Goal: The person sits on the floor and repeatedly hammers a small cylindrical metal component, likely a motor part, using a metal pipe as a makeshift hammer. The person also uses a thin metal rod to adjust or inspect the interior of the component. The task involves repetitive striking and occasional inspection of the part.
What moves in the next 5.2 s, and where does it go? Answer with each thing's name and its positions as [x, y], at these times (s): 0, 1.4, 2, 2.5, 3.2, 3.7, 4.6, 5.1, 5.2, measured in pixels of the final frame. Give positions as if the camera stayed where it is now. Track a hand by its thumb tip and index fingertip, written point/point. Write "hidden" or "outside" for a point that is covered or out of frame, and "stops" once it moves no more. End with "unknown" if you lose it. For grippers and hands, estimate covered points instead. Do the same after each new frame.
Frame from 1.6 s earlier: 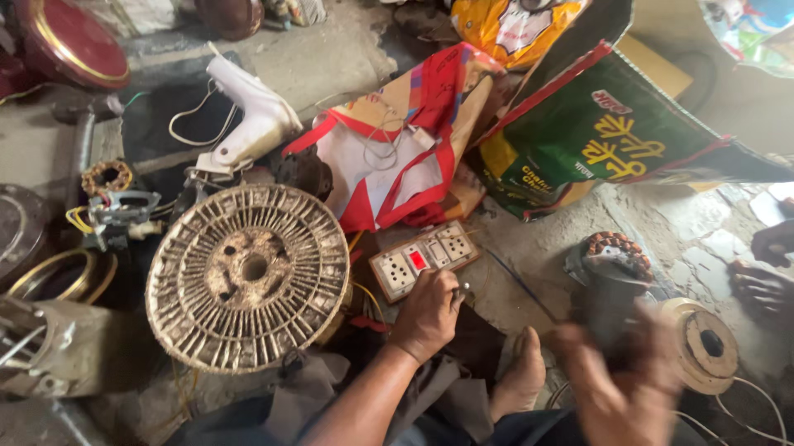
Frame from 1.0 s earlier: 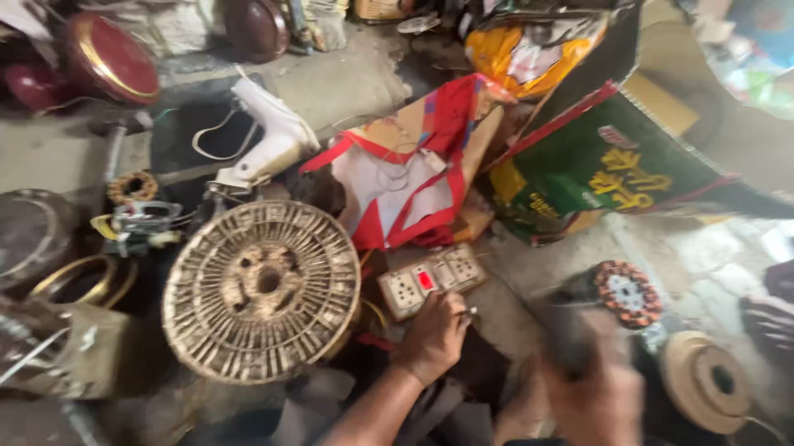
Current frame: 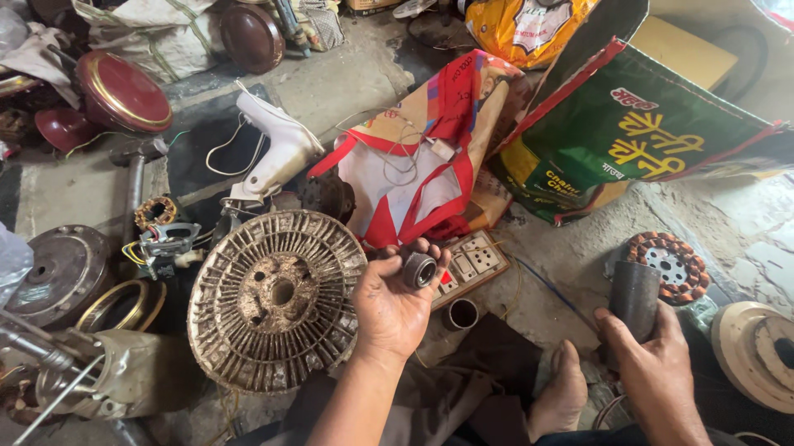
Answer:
thick solid metal cylinder: [634, 304] [518, 308] [528, 312] [673, 315] [501, 316] [501, 316] hidden hidden hidden
short hollow metal pipe: [462, 315] hidden hidden [479, 307] [478, 328] [470, 347] [476, 324] stops
small cylindrical metal motor part: [418, 270] hidden hidden [424, 273] [402, 257] [417, 262] [422, 256] [457, 270] [456, 272]
thin metal rod: hidden hidden hidden [386, 266] [376, 257] [373, 248] [370, 251] [404, 254] [405, 253]
left hand: [395, 259]/[393, 255] [482, 314]/[479, 298] [480, 320]/[477, 301] [433, 279]/[412, 273] [408, 253]/[394, 255] [403, 246]/[393, 250] [407, 245]/[399, 247] [441, 252]/[436, 254] [423, 256]/[436, 254]
right hand: [603, 318]/[621, 312] [534, 346]/[571, 292] [527, 327]/[563, 281] [628, 343]/[670, 321] [469, 361]/[491, 321] [471, 375]/[478, 328] [470, 335]/[488, 288] [448, 295]/[468, 252] [451, 297]/[472, 256]

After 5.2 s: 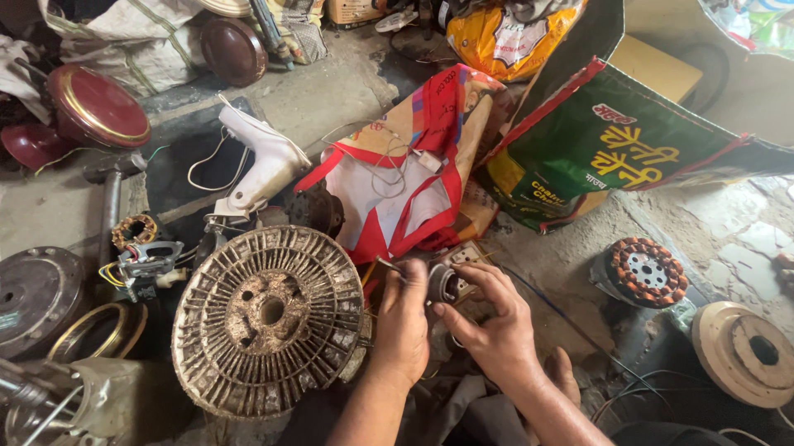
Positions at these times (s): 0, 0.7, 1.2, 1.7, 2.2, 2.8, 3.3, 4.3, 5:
thick solid metal cylinder: hidden hidden hidden hidden [508, 350] [528, 370] [759, 410] hidden hidden
small cylindrical metal motor part: [442, 284] [495, 302] [490, 357] [467, 356] [433, 350] [433, 373] [435, 377] [484, 375] [449, 364]
thin metal rod: [391, 266] [396, 336] [456, 394] hidden hidden hidden hidden hidden hidden
left hand: [409, 268]/[422, 266] [399, 319]/[414, 324] [486, 387]/[478, 365] [476, 383]/[466, 353] [437, 360]/[427, 352] [420, 387]/[424, 368] [428, 392]/[421, 375] [482, 417]/[480, 391] [440, 389]/[450, 368]
right hand: [438, 309]/[457, 267] [496, 329]/[503, 292] [488, 384]/[498, 326] [477, 383]/[486, 338] [502, 348]/[522, 307] [535, 405]/[543, 327] [569, 391]/[608, 321] [517, 391]/[488, 336] outside/[510, 443]

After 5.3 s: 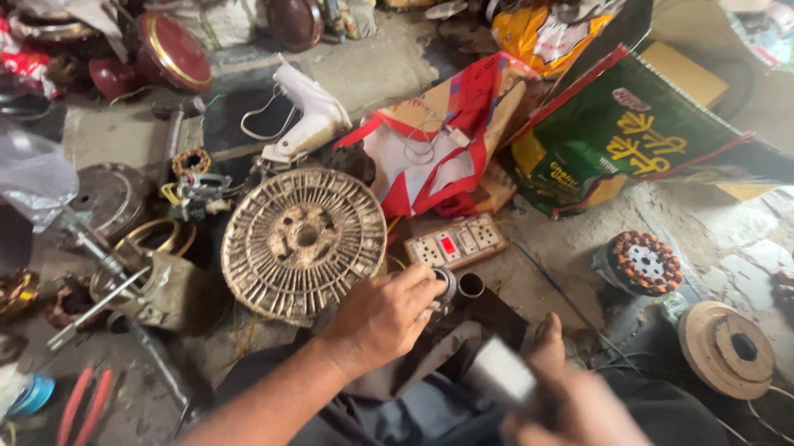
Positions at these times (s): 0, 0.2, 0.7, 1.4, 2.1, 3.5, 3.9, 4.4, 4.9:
thick solid metal cylinder: [509, 378] [708, 368] [507, 384] hidden hidden hidden hidden hidden hidden
small cylindrical metal motor part: [443, 285] [453, 288] [425, 273] [292, 178] [330, 184] [415, 219] [405, 220] [427, 225] [439, 226]
thin metal rod: hidden hidden [442, 301] hidden hidden [422, 232] [416, 237] [422, 232] [477, 258]
round off-white cap: hidden hidden hidden hidden [418, 238] [488, 253] [463, 277] [459, 274] [461, 270]
left hand: [428, 316]/[441, 289] [440, 314]/[450, 293] [433, 306]/[450, 292] [309, 174]/[304, 168] [342, 180]/[353, 176] [422, 220]/[437, 213] [404, 214]/[412, 207] [418, 217]/[429, 209] [482, 264]/[481, 246]
right hand: [552, 395]/[569, 337] [533, 339]/[579, 274] [520, 411]/[521, 350] [401, 254]/[391, 232] [407, 249]/[422, 209] [473, 269]/[480, 233] [457, 295]/[459, 258] [450, 290]/[459, 257] [476, 277]/[481, 264]

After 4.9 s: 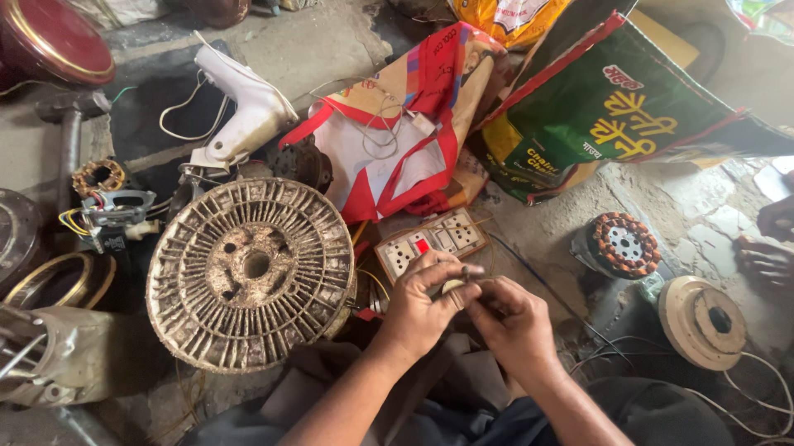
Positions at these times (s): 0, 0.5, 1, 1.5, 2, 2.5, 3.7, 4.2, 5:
small cylindrical metal motor part: [425, 244] [440, 246] [435, 265] [428, 269] [425, 266] [433, 271] [442, 280] [449, 298] [441, 304]
thin metal rod: [471, 278] [545, 279] [548, 263] [462, 268] [460, 273] hidden [482, 292] hidden hidden
left hand: [481, 289]/[476, 266] [414, 239]/[450, 251] [416, 241]/[442, 272] [398, 249]/[448, 276] [450, 273]/[437, 251] [472, 285]/[426, 261] [471, 304]/[444, 275] [464, 326]/[454, 282] [457, 321]/[447, 286]
right hand: [470, 296]/[475, 281] [555, 284]/[556, 272] [550, 266]/[554, 252] [482, 267]/[463, 274] [480, 283]/[472, 284] [472, 293]/[467, 290] [492, 294]/[498, 286] [465, 298]/[466, 285] [457, 297]/[460, 279]

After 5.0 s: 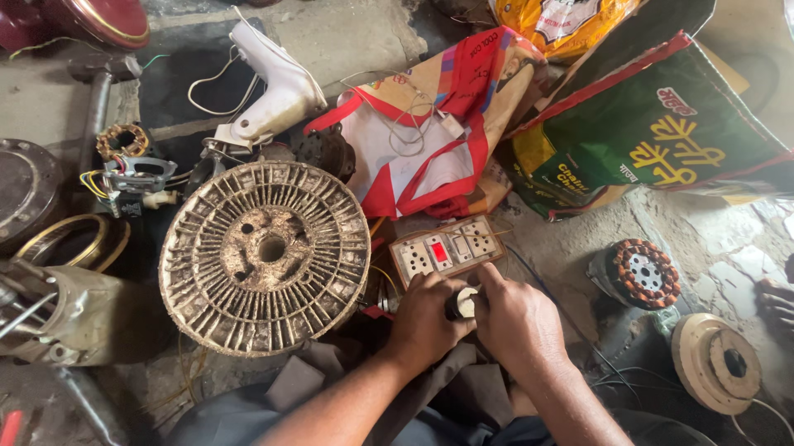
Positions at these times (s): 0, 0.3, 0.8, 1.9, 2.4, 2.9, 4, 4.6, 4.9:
small cylindrical metal motor part: [458, 305] [454, 302] hidden [478, 299] [469, 302] [465, 305] hidden hidden hidden
thin metal rod: hidden hidden hidden [512, 291] hidden hidden [599, 260] [743, 365] [590, 402]
round off-white cap: [466, 302] [460, 299] [471, 307] [486, 297] [473, 297] [467, 300] [467, 296] [471, 330] [447, 298]
left hand: [473, 323]/[466, 287] [465, 315]/[459, 281] [477, 320]/[486, 285] [486, 318]/[483, 282] [479, 319]/[475, 276] [473, 322]/[474, 279] [475, 321]/[474, 281] [487, 356]/[481, 303] [470, 317]/[450, 269]
right hand: [477, 300]/[482, 281] [471, 300]/[475, 283] [480, 299]/[484, 275] [507, 289]/[511, 273] [489, 282]/[494, 271] [484, 291]/[491, 283] [595, 296]/[596, 278] [771, 413]/[744, 378] [651, 412]/[607, 395]

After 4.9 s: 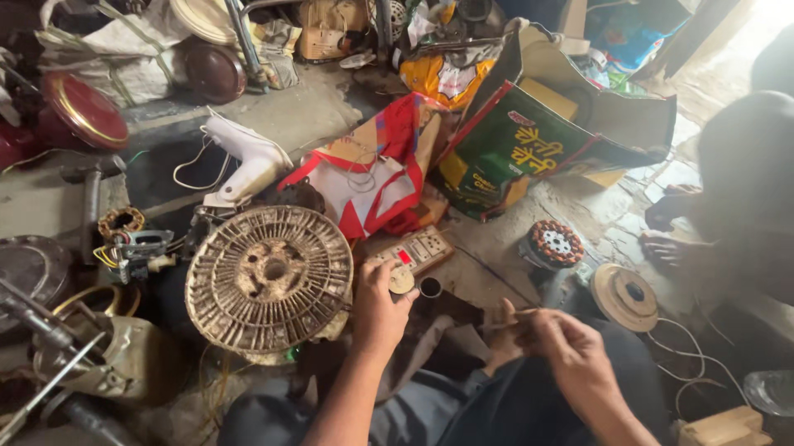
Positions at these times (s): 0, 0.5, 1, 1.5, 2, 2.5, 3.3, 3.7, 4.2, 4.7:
thin metal rod: [509, 323] [497, 287] [448, 274] [439, 278] [434, 275] [449, 264] [475, 244] [470, 242] [436, 282] [432, 281]
round off-white cap: [399, 280] [412, 279] [420, 285] stops
left hand: [419, 291]/[397, 259] [421, 296]/[408, 263] [427, 302]/[418, 269] stops
right hand: [541, 313]/[519, 317] [507, 287]/[507, 278] [449, 273]/[453, 262] [438, 278]/[444, 268] [431, 278]/[437, 274] [582, 234]/[580, 221] [492, 256]/[494, 248] [483, 262]/[480, 249] [452, 288]/[446, 279] [448, 287]/[442, 278]

